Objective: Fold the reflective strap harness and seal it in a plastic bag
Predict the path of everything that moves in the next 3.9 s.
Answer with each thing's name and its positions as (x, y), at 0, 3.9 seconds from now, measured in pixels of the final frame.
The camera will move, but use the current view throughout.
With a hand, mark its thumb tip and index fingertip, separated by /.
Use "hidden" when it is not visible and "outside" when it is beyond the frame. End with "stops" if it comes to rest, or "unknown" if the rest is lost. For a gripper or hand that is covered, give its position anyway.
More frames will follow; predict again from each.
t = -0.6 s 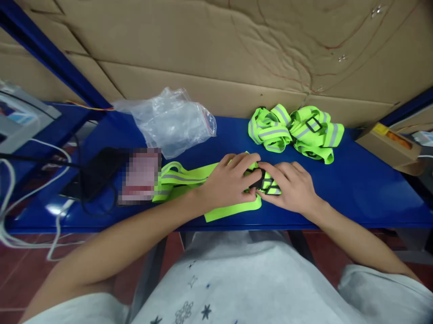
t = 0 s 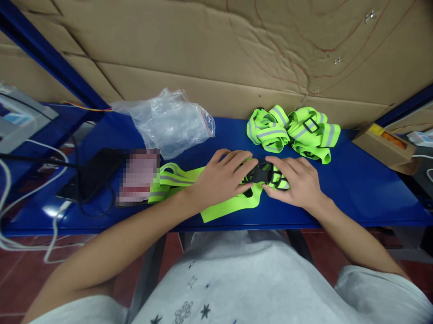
neon reflective strap harness: (227, 185) (241, 213)
right hand: (262, 183)/(266, 160) (308, 190)/(304, 177)

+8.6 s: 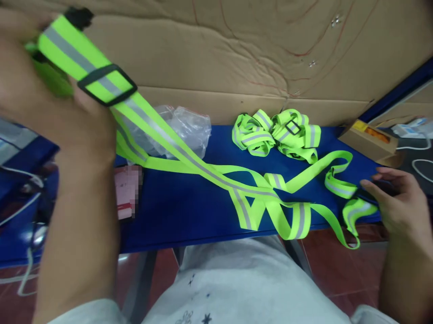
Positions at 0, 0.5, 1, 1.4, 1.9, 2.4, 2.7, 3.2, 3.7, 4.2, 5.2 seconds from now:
neon reflective strap harness: (247, 187) (243, 182) (243, 189) (262, 194) (262, 198) (268, 176) (272, 157) (258, 148) (253, 146) (259, 144) (254, 152)
right hand: (353, 183)/(371, 172) (322, 189)/(319, 181) (314, 152)/(310, 138) (255, 170)/(249, 159) (251, 174)/(238, 160) (282, 90)/(274, 40) unknown

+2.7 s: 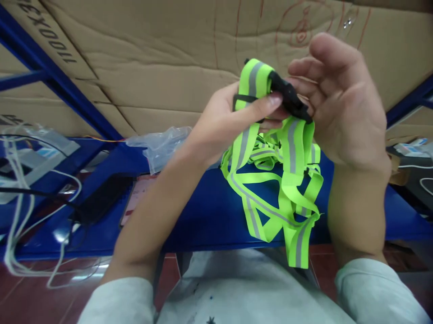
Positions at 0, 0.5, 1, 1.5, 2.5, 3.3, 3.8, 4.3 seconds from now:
neon reflective strap harness: (276, 167) (265, 160) (261, 159) (266, 157) (261, 164) (269, 148) (262, 166) (257, 171)
left hand: (281, 92)/(284, 99) (231, 70)/(249, 81) (239, 65)/(244, 79) (260, 94)/(260, 99) (266, 127)/(262, 103) (288, 136)/(285, 134) (257, 91)/(287, 114) (264, 132)/(268, 127)
right hand: (346, 92)/(315, 43) (273, 144)/(263, 126) (291, 82)/(254, 104) (271, 81)/(269, 101) (258, 107)/(260, 113) (273, 92)/(278, 78) (273, 118)/(258, 108) (257, 126)/(256, 115)

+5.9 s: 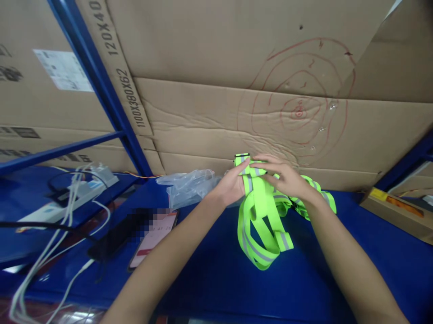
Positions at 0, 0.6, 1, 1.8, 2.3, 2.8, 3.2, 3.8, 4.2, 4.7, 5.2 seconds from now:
neon reflective strap harness: (260, 200) (262, 195) (257, 192) (266, 176) (287, 152) (303, 139) (300, 139) (308, 139) (308, 137) (307, 132) (316, 131)
left hand: (252, 157)/(263, 165) (264, 181)/(272, 180) (259, 166)/(257, 154) (263, 184)/(265, 172) (259, 177)/(254, 171) (263, 185)/(260, 176) (272, 184)/(270, 184) (278, 201)/(269, 199) (274, 196)/(275, 182) (244, 156)/(251, 155) (231, 146)/(238, 152)
right hand: (261, 175)/(250, 168) (268, 167)/(266, 157) (266, 176)/(255, 169) (272, 153)/(275, 151) (299, 145)/(298, 139) (322, 132)/(317, 129) (322, 132)/(320, 133) (334, 124)/(324, 125) (337, 124)/(325, 121) (336, 123)/(328, 122) (354, 123)/(347, 120)

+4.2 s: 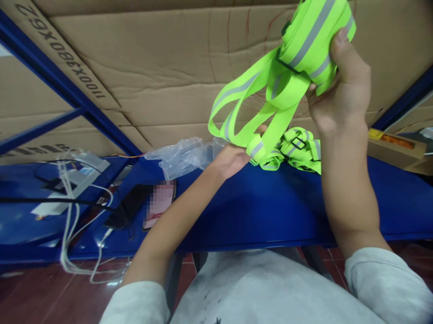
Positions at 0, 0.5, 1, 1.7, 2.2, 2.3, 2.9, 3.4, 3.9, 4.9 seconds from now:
neon reflective strap harness: (294, 65) (293, 57) (305, 53) (311, 56) (261, 109) (259, 110) (243, 119) (240, 125) (242, 125) (239, 121)
left hand: (260, 149)/(262, 135) (218, 105)/(231, 107) (204, 99)/(218, 108) (243, 153)/(247, 136) (249, 141)/(252, 112) (252, 144)/(260, 123) (233, 100)/(270, 117) (248, 118)/(255, 114) (253, 125)/(254, 119) (229, 97)/(248, 110)
right hand: (331, 31)/(318, 35) (331, 33)/(322, 37) (355, 23)/(347, 26) (345, 40)/(349, 32) (280, 85)/(284, 64) (273, 88)/(279, 69) (247, 117)/(249, 90) (260, 113)/(252, 93) (246, 142)/(240, 99) (247, 131)/(234, 105)

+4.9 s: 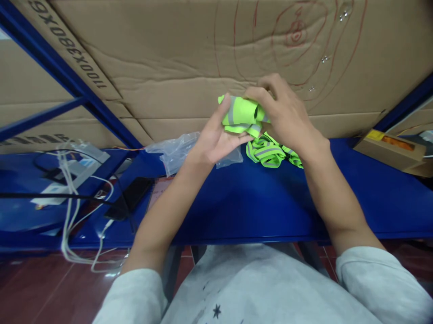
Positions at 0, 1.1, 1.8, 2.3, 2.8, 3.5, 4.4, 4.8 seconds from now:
neon reflective strap harness: (244, 115) (241, 119) (287, 109) (283, 139) (280, 162) (275, 164) (262, 190) (260, 191)
clear plastic zip bag: (231, 157) (231, 157) (231, 157) (234, 166) (244, 166) (229, 176) (232, 158) (230, 155)
left hand: (235, 90)/(253, 104) (233, 126)/(228, 101) (242, 135)/(236, 119) (241, 181)/(229, 164) (238, 185)/(244, 158) (256, 177)/(254, 177) (215, 147)/(225, 143) (214, 146)/(221, 143)
right hand: (250, 126)/(239, 99) (237, 134)/(237, 100) (277, 120)/(287, 99) unknown

